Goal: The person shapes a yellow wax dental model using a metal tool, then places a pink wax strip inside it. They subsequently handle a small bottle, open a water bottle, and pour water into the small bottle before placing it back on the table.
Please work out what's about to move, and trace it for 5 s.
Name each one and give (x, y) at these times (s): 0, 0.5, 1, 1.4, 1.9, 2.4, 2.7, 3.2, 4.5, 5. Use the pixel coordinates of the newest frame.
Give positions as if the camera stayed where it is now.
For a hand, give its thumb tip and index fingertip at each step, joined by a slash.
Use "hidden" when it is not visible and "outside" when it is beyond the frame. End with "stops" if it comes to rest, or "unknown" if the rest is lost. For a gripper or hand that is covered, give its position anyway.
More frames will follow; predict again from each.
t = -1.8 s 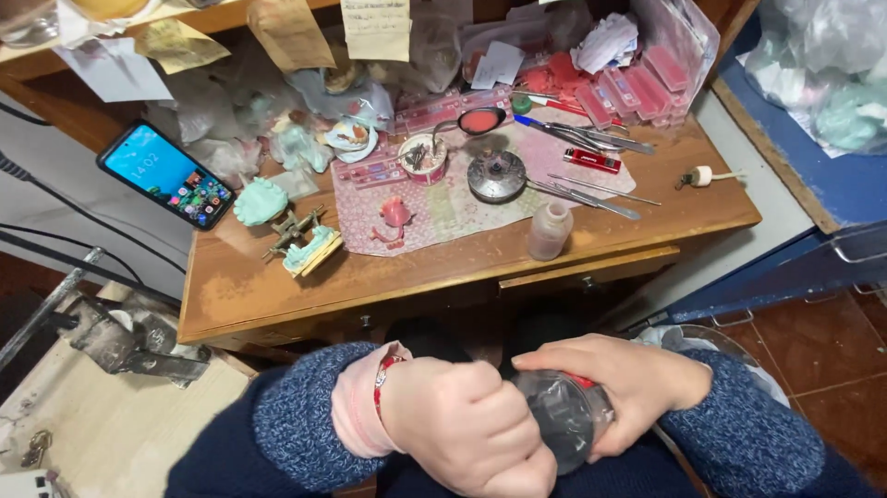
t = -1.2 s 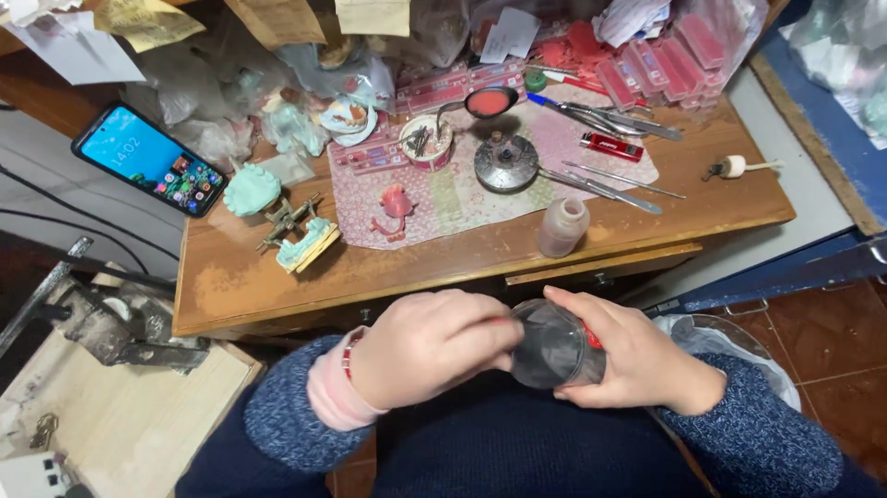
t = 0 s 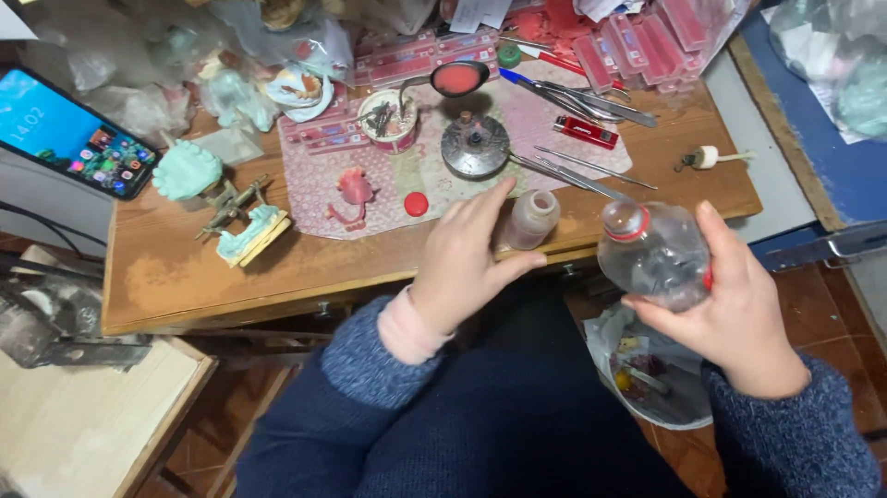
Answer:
clear water bottle with red label: (658, 256) (671, 237) (692, 229) stops
small translucent plastic bottle: (529, 221) (536, 233) (532, 238) (533, 239) (534, 240) (536, 239) stops
left hand: (534, 254)/(507, 181) (553, 259)/(538, 192) (550, 265)/(537, 197) (549, 267)/(535, 198) (552, 268)/(535, 197) (553, 268)/(536, 200) stops
right hand: (630, 308)/(706, 205) (674, 282)/(703, 182) (722, 280)/(718, 180) (734, 269)/(719, 176) (742, 268)/(723, 173) (752, 271)/(728, 175) (744, 266)/(723, 174) (743, 260)/(727, 174) (718, 245)/(708, 167) (727, 252)/(713, 167)

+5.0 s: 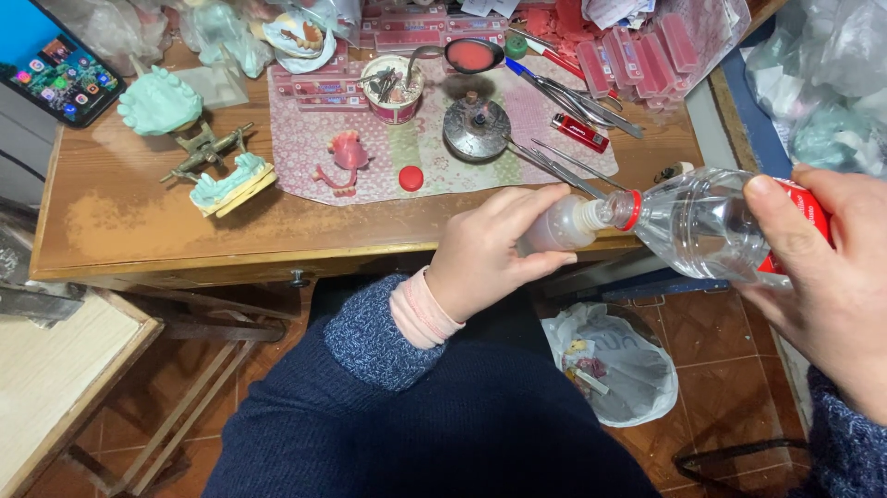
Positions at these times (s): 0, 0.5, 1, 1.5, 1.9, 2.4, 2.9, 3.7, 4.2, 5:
clear water bottle with red label: (711, 224) (690, 234) (657, 274) (629, 294) (613, 300) (633, 307) (649, 329) outside hidden hidden
red bottle cap: (410, 177) (410, 177) (410, 177) (480, 213) (553, 250) (581, 265) (606, 291) hidden hidden hidden
small translucent plastic bottle: (561, 225) (559, 222) (544, 201) (536, 196) stops
left hand: (570, 260)/(563, 186) (571, 256)/(562, 187) (554, 229)/(536, 175) (406, 188)/(416, 176) (562, 260)/(565, 230) (590, 273)/(588, 259) (611, 321)/(605, 280) (480, 294)/(498, 276) (333, 311)/(339, 293) (533, 232)/(511, 152)
right hand: (727, 256)/(748, 168) (688, 283)/(728, 182) (624, 331)/(689, 217) (604, 348)/(668, 242) (593, 345)/(652, 255) (626, 354)/(667, 275) (639, 383)/(688, 284) outside unknown

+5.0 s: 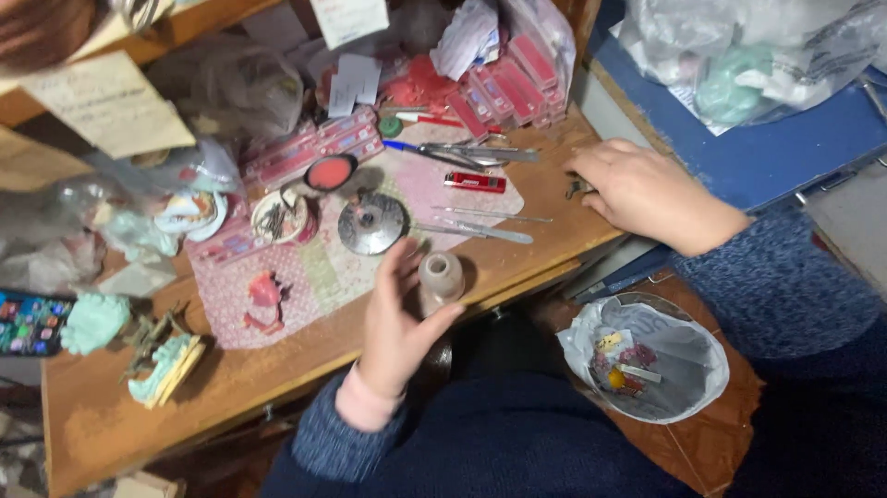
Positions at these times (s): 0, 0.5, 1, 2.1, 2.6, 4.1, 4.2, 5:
small translucent plastic bottle: (439, 281) (460, 286) (465, 302) (450, 337) (439, 333) (430, 338) (429, 338) (438, 258)
white torch cap with wick: (582, 184) (565, 200) (511, 242) (496, 297) (480, 307) (461, 315) (460, 312) (439, 205)
left hand: (458, 307)/(406, 244) (486, 305)/(456, 254) (492, 330)/(462, 268) (460, 374)/(473, 317) (449, 367)/(455, 319) (444, 370)/(439, 320) (445, 369)/(438, 319) (412, 376)/(390, 329)
right hand: (588, 204)/(576, 176) (553, 232)/(579, 182) (497, 283)/(515, 228) (496, 322)/(453, 267) (474, 337)/(443, 317) (441, 369)/(429, 321) (438, 363)/(433, 322) (425, 288)/(420, 238)

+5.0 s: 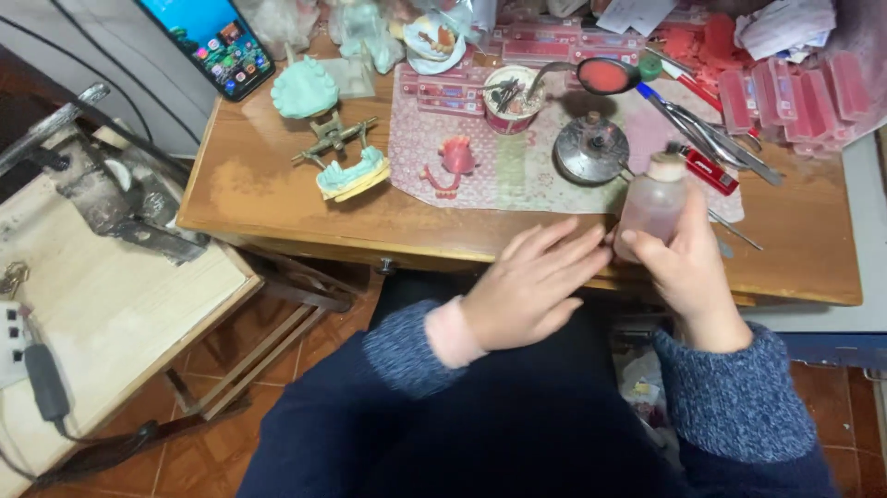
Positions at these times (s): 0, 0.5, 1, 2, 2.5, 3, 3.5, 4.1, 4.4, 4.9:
small translucent plastic bottle: (651, 214) (642, 195) (641, 198) (636, 201) stops
white torch cap with wick: (667, 166) (623, 153) (625, 158) (620, 158) stops
left hand: (571, 305)/(599, 251) (425, 233)/(431, 222) (442, 239)/(445, 207) (430, 219)/(430, 209) (433, 216)/(435, 197) (437, 218)/(440, 198) stops
right hand: (626, 234)/(644, 185) (632, 204)/(648, 177) (628, 211)/(652, 183) (625, 207)/(653, 177) stops

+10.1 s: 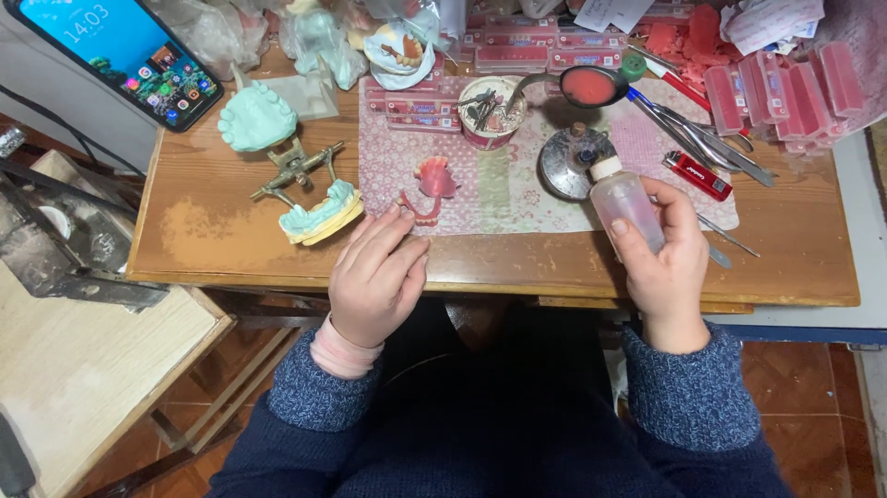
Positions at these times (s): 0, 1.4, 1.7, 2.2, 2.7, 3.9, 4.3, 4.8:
small translucent plastic bottle: (626, 212) (622, 205) (623, 212) (626, 213) (619, 210) (633, 214) (828, 235) (874, 217)
white torch cap with wick: (606, 167) (603, 163) (604, 168) (606, 168) (599, 166) (620, 169) (867, 194) outside
U-shaped pink wax denture: (423, 217) (426, 213) (367, 205) (285, 194) (220, 185) stops
left hand: (421, 254)/(421, 238) (416, 258)/(429, 232) (234, 226)/(232, 216) (228, 203)/(217, 187) (328, 242)/(307, 199) (286, 274)/(250, 242) (216, 262)/(202, 252) (216, 276)/(204, 265)
right hand: (616, 219)/(640, 185) (617, 214)/(637, 191) (615, 223)/(639, 197) (617, 216)/(642, 192) (612, 219)/(634, 194) (627, 226)/(653, 189) (807, 246)/(868, 197) (827, 232)/outside

